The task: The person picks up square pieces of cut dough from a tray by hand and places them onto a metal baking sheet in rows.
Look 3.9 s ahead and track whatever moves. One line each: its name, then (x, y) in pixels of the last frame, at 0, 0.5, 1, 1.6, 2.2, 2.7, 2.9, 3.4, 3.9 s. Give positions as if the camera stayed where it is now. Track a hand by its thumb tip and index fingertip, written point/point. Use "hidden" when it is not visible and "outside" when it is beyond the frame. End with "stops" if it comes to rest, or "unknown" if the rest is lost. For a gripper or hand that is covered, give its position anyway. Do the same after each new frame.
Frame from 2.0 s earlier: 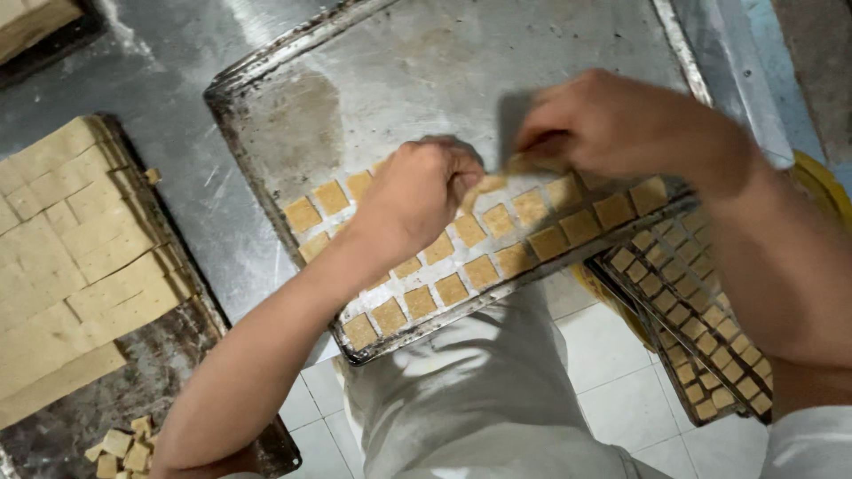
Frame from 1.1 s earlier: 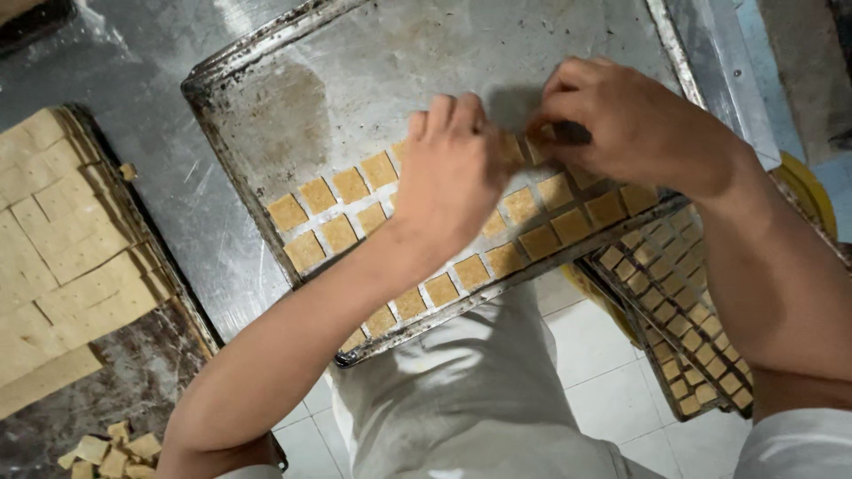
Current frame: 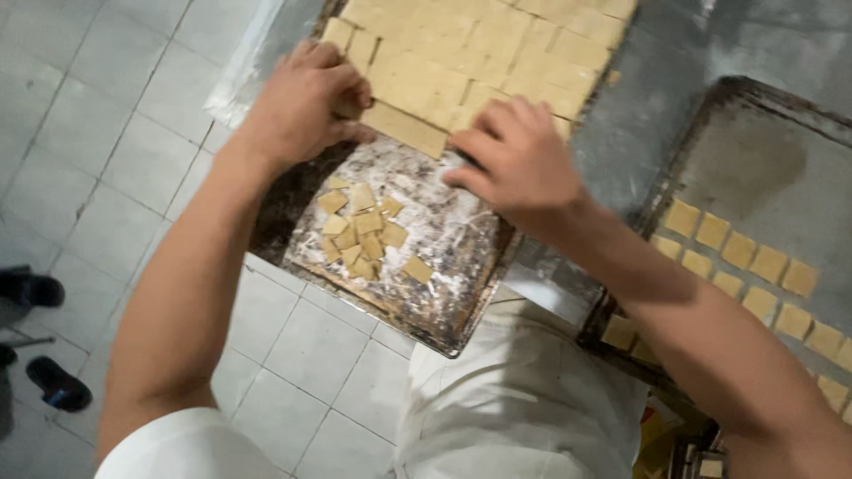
square dough piece: hidden (376, 121) (407, 81) (771, 206) (767, 186) hidden hidden hidden (755, 183)
square dough piece: hidden hidden (463, 81) outside outside hidden hidden hidden outside
left hand: (372, 138)/(363, 99) (362, 130)/(361, 114) (394, 81)/(391, 77) (768, 196)/(774, 190) (765, 182)/(764, 165) (809, 216)/(827, 192) (812, 216)/(828, 194) (839, 216)/outside (834, 222)/(851, 203)
right hand: (444, 185)/(460, 146) (399, 144)/(403, 130) (510, 92)/(511, 90) (811, 216)/(807, 207) (814, 197)/(817, 178) outside outside outside outside

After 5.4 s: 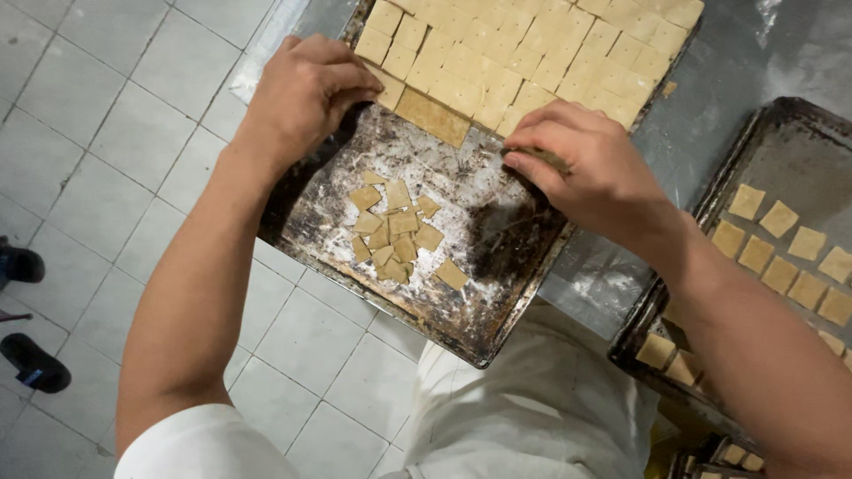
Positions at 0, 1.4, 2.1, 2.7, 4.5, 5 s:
square dough piece: hidden (328, 30) (794, 344) hidden hidden hidden
square dough piece: (543, 158) (398, 48) outside (801, 324) hidden hidden
left hand: (372, 99)/(374, 90) (339, 27)/(349, 25) outside outside (808, 192)/(844, 157) (503, 151)/(511, 128)
right hand: (508, 163)/(509, 146) (447, 42)/(441, 34) outside outside outside (789, 301)/(810, 278)

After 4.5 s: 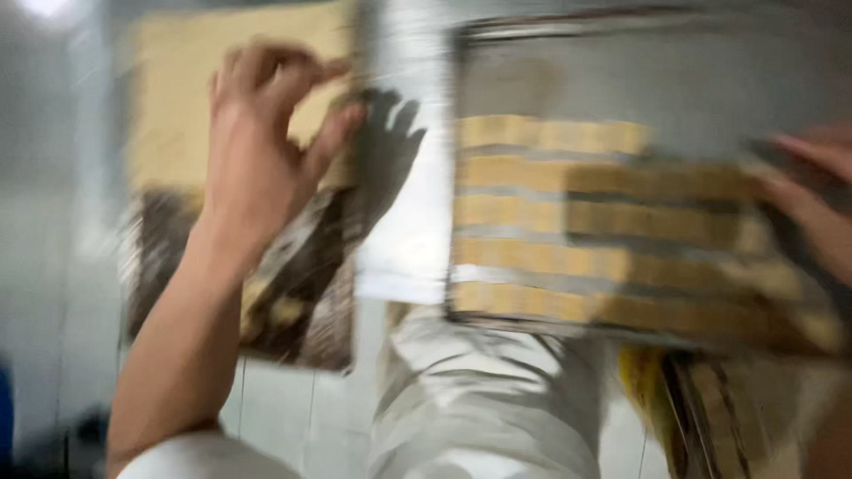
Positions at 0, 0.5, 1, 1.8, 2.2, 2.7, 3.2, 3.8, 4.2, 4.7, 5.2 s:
square dough piece: hidden (205, 219) (205, 219) (227, 243) (427, 231) (841, 205) outside outside outside stops
left hand: (341, 118)/(326, 79) (206, 217)/(201, 197) (203, 241)/(204, 216) (196, 254)/(190, 242) (211, 233)/(210, 211) (484, 190)/(508, 166) outside outside (849, 240)/outside (747, 207)/(760, 182) (422, 207)/(430, 183)
right hand: (737, 174)/(745, 142) (667, 137)/(683, 98) (459, 202)/(441, 177) (269, 229)/(273, 231) (264, 225)/(264, 220) (791, 204)/(810, 189) outside outside outside (811, 228)/(820, 174) (772, 182)/(786, 140)

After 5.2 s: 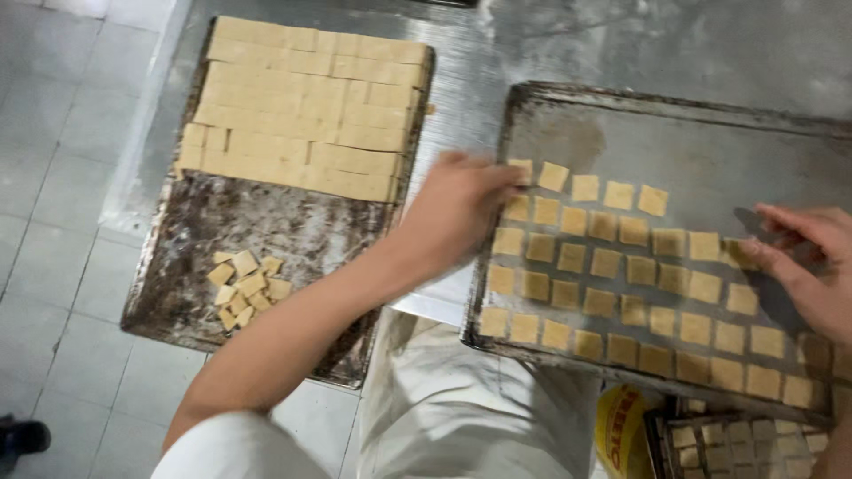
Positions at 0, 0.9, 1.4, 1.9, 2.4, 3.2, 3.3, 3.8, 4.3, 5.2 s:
dark worn tray of cut dough: (293, 186) (248, 207) (222, 199) (270, 213) (225, 183) (247, 183) (254, 193) (324, 179) stops
left hand: (509, 193)/(520, 176) (207, 339)/(106, 361) (118, 208)/(35, 185) (213, 234)/(148, 204) (146, 229)/(137, 211) (149, 315)/(152, 301) (142, 321)/(134, 305) (202, 281)/(121, 249) (314, 361)/(319, 333) (318, 345)/(329, 326)
right hand: (749, 245)/(760, 217) (363, 92)/(387, 57) (384, 235)/(390, 192) (406, 113)/(407, 81) (387, 152)/(403, 115) (383, 221)/(400, 180) (386, 270)/(405, 223) (384, 332)/(397, 281) (347, 367)/(351, 343) (353, 347)/(356, 339)

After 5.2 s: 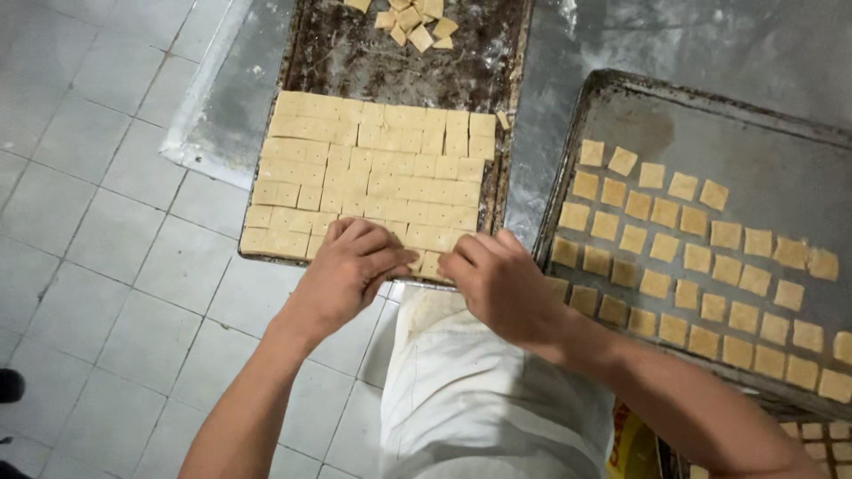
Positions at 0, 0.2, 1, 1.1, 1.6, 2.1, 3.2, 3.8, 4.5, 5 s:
square dough piece: (413, 262) (407, 252) (591, 122) (613, 119) (609, 110) (565, 161) stops
square dough piece: hidden hidden hidden (633, 118) (639, 116) (593, 168) stops
double square dough piece: (434, 265) (429, 257) (671, 118) (672, 125) (658, 127) (644, 128) hidden (632, 179) stops
left hand: (403, 274)/(417, 254) (400, 269)/(417, 250) (640, 98)/(642, 99) (653, 99)/(657, 100) (646, 102)/(654, 97) outside outside (290, 297)/(229, 254) (291, 236)/(289, 222) (390, 148)/(395, 130)
right hand: (443, 277)/(445, 270) (451, 271)/(451, 263) (705, 106)/(705, 99) (705, 114)/(710, 106) (673, 115)/(681, 97) (675, 90)/(680, 87) outside (485, 182)/(488, 147) (618, 143)/(634, 117) (490, 159)/(491, 140)

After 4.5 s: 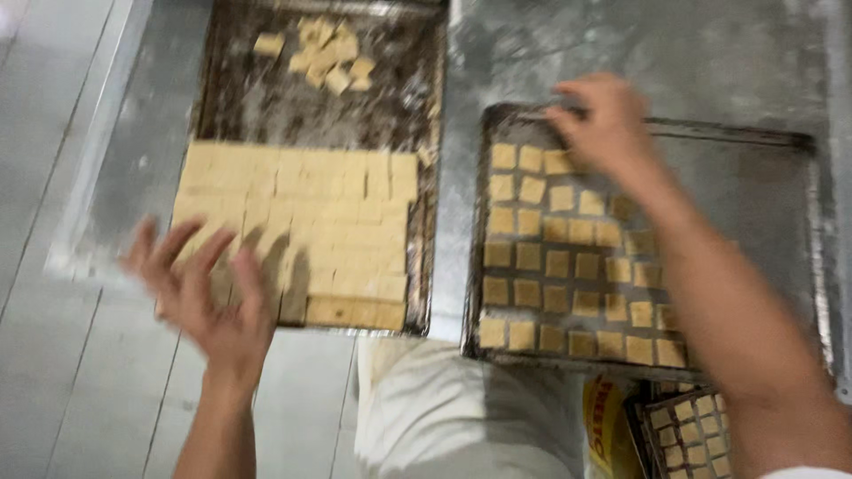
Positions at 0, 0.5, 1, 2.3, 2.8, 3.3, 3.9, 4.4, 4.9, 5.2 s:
double square dough piece: (562, 162) (562, 162) (562, 162) (562, 162) (562, 162) (562, 162) (562, 162) (562, 162) (581, 158) (576, 157)
square dough piece: hidden hidden hidden (350, 260) (365, 225) (494, 121) (579, 109) (571, 114) stops
square dough piece: hidden hidden hidden (374, 262) (401, 262) (501, 186) (593, 115) (585, 120) stops
left hand: (241, 252)/(237, 239) (326, 157)/(329, 141) (346, 146)/(351, 132) (349, 275)/(354, 256) (355, 227)/(357, 223) (475, 121)/(475, 126) (560, 112)/(558, 99) (564, 123)/(565, 102) (554, 134)/(552, 123) (565, 148)/(564, 137)
right hand: (543, 117)/(553, 91) (425, 152)/(424, 135) (392, 158)/(398, 141) (406, 280)/(393, 256) (421, 267)/(414, 260) (469, 228)/(461, 232) (600, 105)/(605, 106) (612, 120)/(616, 107) (616, 153)/(619, 144) (609, 152)/(613, 144)

